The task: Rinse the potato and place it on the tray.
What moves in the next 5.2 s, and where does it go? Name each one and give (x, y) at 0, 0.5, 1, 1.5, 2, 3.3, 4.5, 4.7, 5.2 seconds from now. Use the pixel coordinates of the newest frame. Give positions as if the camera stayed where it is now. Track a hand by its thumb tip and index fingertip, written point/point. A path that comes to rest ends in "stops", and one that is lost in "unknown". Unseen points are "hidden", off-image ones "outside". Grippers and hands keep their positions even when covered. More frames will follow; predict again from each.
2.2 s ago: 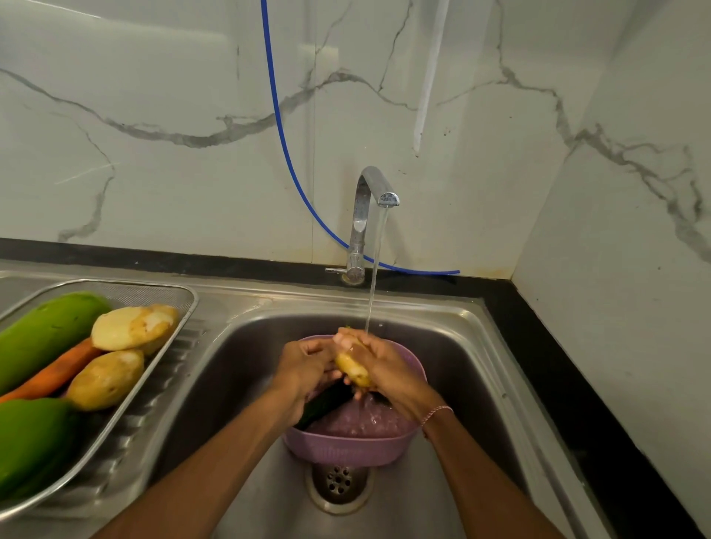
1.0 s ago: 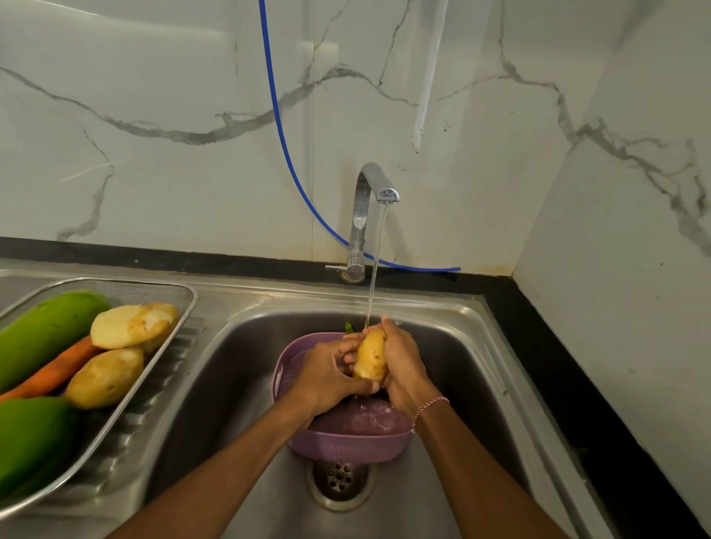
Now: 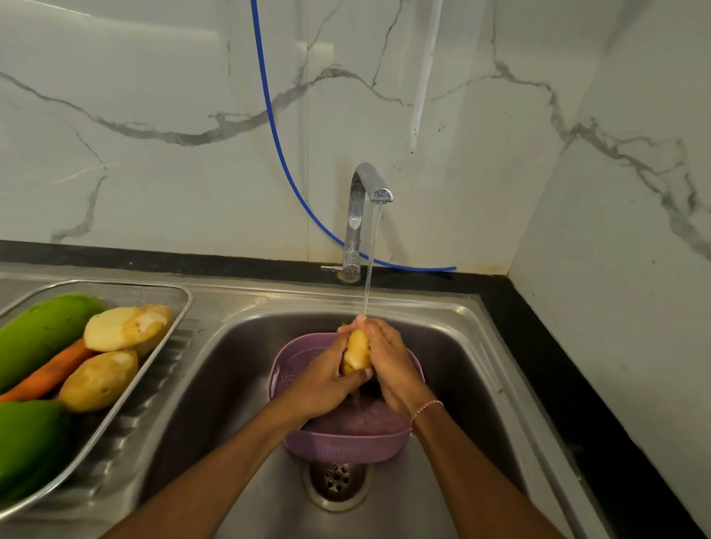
long yellow potato: (357, 351) (345, 345) (347, 345) (345, 359) (347, 361) (336, 350) (341, 347) (335, 351) (353, 348)
left hand: (370, 371)/(369, 334) (353, 357)/(347, 339) (357, 369)/(341, 338) (357, 388)/(338, 347) (359, 376)/(341, 331) (344, 359)/(338, 336) (329, 323)/(353, 371) (321, 330)/(343, 369) (349, 338)/(358, 349)
right hand: (359, 318)/(346, 325) (340, 337)/(342, 319) (331, 349)/(338, 328) (354, 334)/(336, 336) (358, 335)/(345, 328) (353, 335)/(336, 332) (357, 321)/(340, 325) (338, 334)/(331, 330) (363, 317)/(355, 335)

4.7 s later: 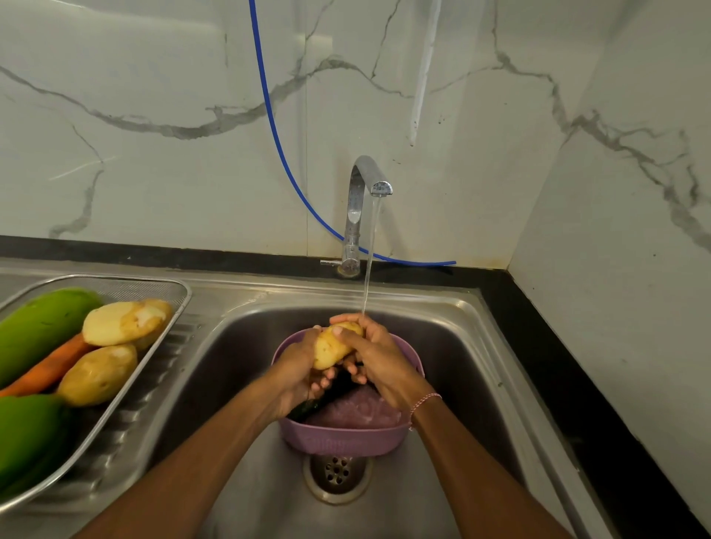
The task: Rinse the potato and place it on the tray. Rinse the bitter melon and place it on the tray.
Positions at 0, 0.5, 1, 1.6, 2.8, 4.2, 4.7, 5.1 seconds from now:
long yellow potato: (334, 346) (352, 342) (371, 356) (369, 377) (318, 313) (28, 363) stops
left hand: (321, 324)/(342, 363) (349, 332)/(358, 343) (356, 341)/(367, 328) (345, 380)/(357, 378) (292, 299)/(298, 301) (280, 317)/(293, 331) (339, 382)/(330, 366) (349, 372)/(356, 346)
right hand: (338, 328)/(331, 324) (363, 311)/(355, 329) (349, 324)/(339, 340) (365, 396)/(375, 382) (299, 313)/(315, 294) (349, 346)/(336, 351) (364, 384)/(351, 377) (363, 385)/(355, 372)

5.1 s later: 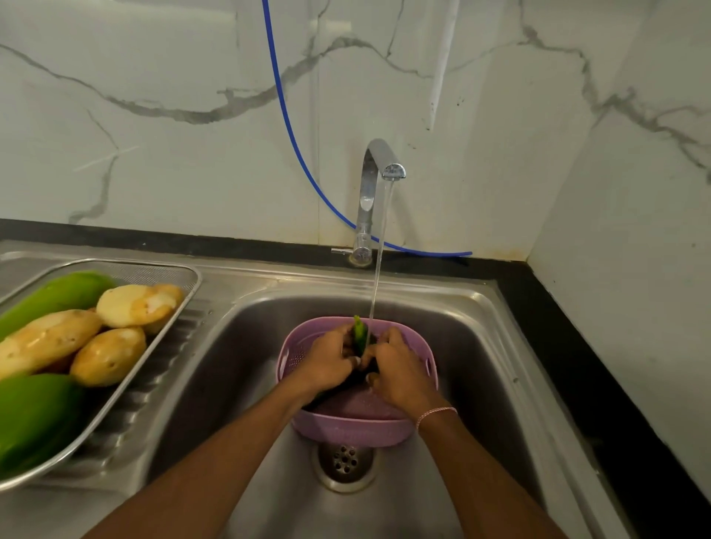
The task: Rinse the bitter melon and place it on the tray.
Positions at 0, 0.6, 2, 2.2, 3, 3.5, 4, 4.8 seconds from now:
bumpy green bitter melon: (361, 355) (357, 352) (347, 344) (346, 347) (363, 352) (358, 358) (352, 355) (360, 334)
left hand: (358, 362)/(366, 337) (359, 320)/(370, 312) (361, 361)/(347, 335) (341, 371)/(351, 331) (382, 358)/(377, 364) (363, 365)/(364, 371) (358, 368)/(365, 355) (357, 361)/(372, 320)
right hand: (373, 376)/(364, 362) (355, 332)/(368, 306) (352, 339)/(355, 325) (368, 330)/(366, 318) (394, 305)/(382, 331) (379, 314)/(374, 330) (362, 317)/(365, 316) (363, 319)/(367, 304)

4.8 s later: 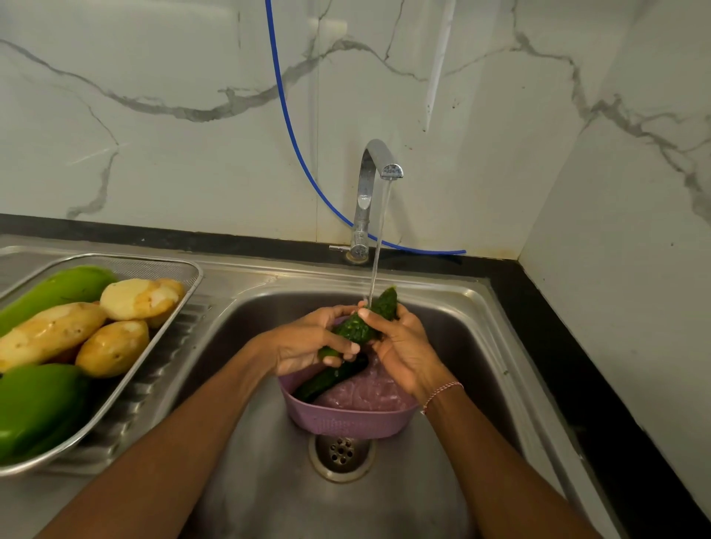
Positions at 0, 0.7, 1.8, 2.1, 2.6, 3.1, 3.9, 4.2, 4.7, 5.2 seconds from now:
bumpy green bitter melon: (359, 327) (366, 321) (401, 311) (401, 313) (400, 315) (398, 322) (392, 318) (401, 318) (400, 319) (396, 310)
left hand: (354, 355)/(369, 315) (351, 299)/(366, 329) (377, 316)/(381, 314) (375, 311)/(370, 322) (366, 341)/(362, 338) (376, 358)/(377, 328) (378, 307)/(383, 337) (381, 341)/(386, 345) (377, 347)/(380, 329) (359, 340)/(371, 333)
right hand: (360, 314)/(364, 300) (369, 303)/(375, 296) (391, 294)/(408, 296) (395, 298)/(403, 299) (378, 301)/(398, 302) (382, 305)/(394, 310) (376, 300)/(384, 304) (389, 290)/(410, 300) (388, 295)/(413, 302) (379, 302)/(399, 295)

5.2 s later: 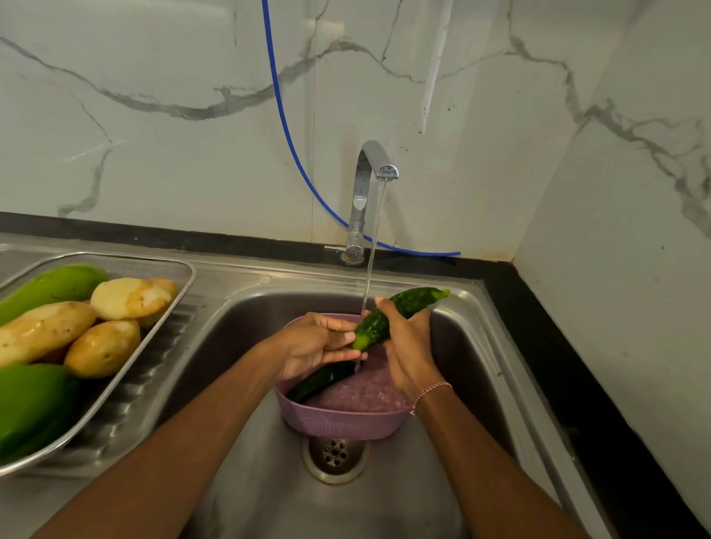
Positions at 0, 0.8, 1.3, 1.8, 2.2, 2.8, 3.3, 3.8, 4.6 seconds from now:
bumpy green bitter melon: (391, 311) (354, 313) (342, 314) (343, 312) (350, 336) (346, 321) (346, 273) (323, 306) (63, 266)
left hand: (353, 341)/(366, 334) (363, 313)/(362, 315) (335, 285)/(331, 295) (311, 293)/(323, 298) (333, 291)/(342, 286) (348, 294)/(349, 274) (342, 264)/(337, 233) (297, 307)/(292, 276) outside
right hand: (374, 302)/(394, 296) (347, 329)/(352, 287) (367, 302)/(365, 324) (366, 323)/(379, 306) (346, 380)/(357, 352) (325, 332)/(346, 304) (326, 292)/(362, 247) (307, 328)/(312, 276) (67, 287)/(42, 231)

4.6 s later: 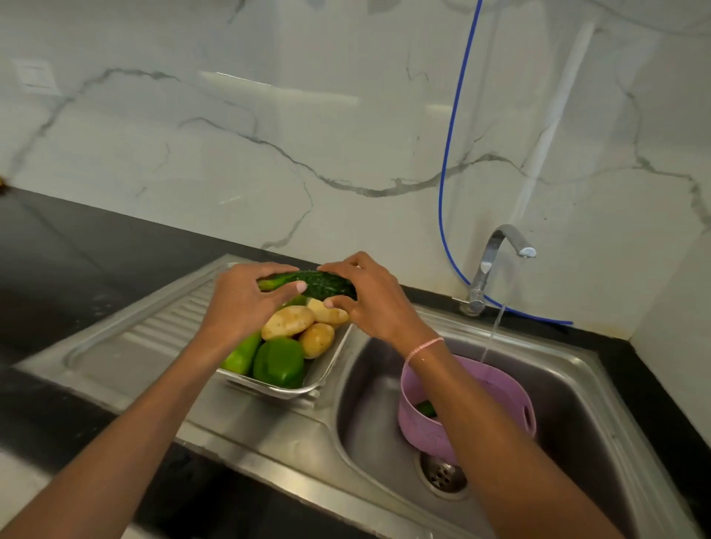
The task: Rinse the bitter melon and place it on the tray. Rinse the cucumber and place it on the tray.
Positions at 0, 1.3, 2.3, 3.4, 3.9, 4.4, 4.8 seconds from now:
bumpy green bitter melon: (309, 284) (271, 299) stops
smooth dark green cucumber: (430, 408) (430, 408) (457, 391) (466, 375) (446, 386) (447, 378) (467, 377)
left hand: (304, 286)/(300, 272) (397, 317)/(400, 318) (443, 395)/(442, 388) (475, 391)/(486, 364) (475, 365)/(475, 373) (475, 390)/(468, 390) (487, 390)/(473, 362)
right hand: (327, 297)/(320, 264) (428, 342)/(415, 340) (483, 379)/(483, 373) (499, 355)/(491, 368) (477, 350)/(466, 359) (467, 353)/(460, 363) (489, 366)/(478, 382)

